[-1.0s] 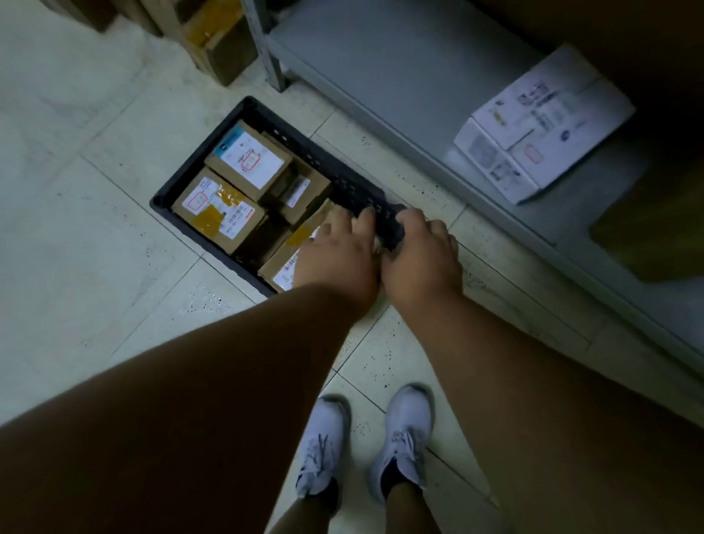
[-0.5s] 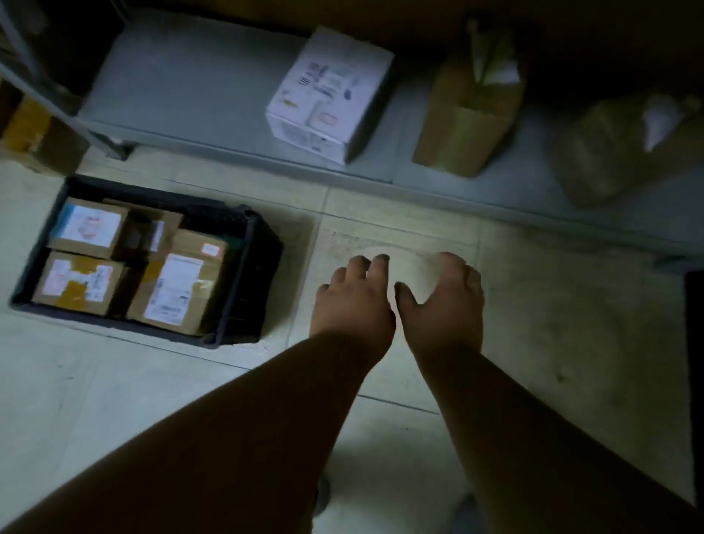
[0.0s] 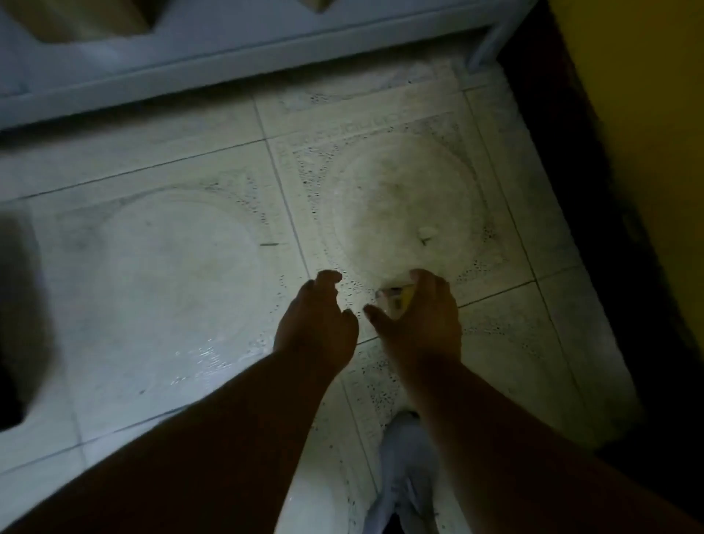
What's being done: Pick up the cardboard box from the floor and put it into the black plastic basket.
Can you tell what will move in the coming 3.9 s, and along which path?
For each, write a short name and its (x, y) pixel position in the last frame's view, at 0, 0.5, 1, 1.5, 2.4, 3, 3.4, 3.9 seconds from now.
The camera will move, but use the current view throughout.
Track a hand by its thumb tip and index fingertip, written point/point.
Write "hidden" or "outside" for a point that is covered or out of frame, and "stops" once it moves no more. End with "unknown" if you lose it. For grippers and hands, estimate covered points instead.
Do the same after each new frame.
small taped cardboard box with red edge and white label: (398, 306) (405, 310) (383, 265) hidden hidden hidden hidden outside
left hand: (350, 308)/(339, 269) (397, 301)/(399, 316) (333, 252)/(332, 263) unknown
right hand: (363, 307)/(411, 271) (386, 315)/(429, 282) (376, 255)/(439, 221) unknown

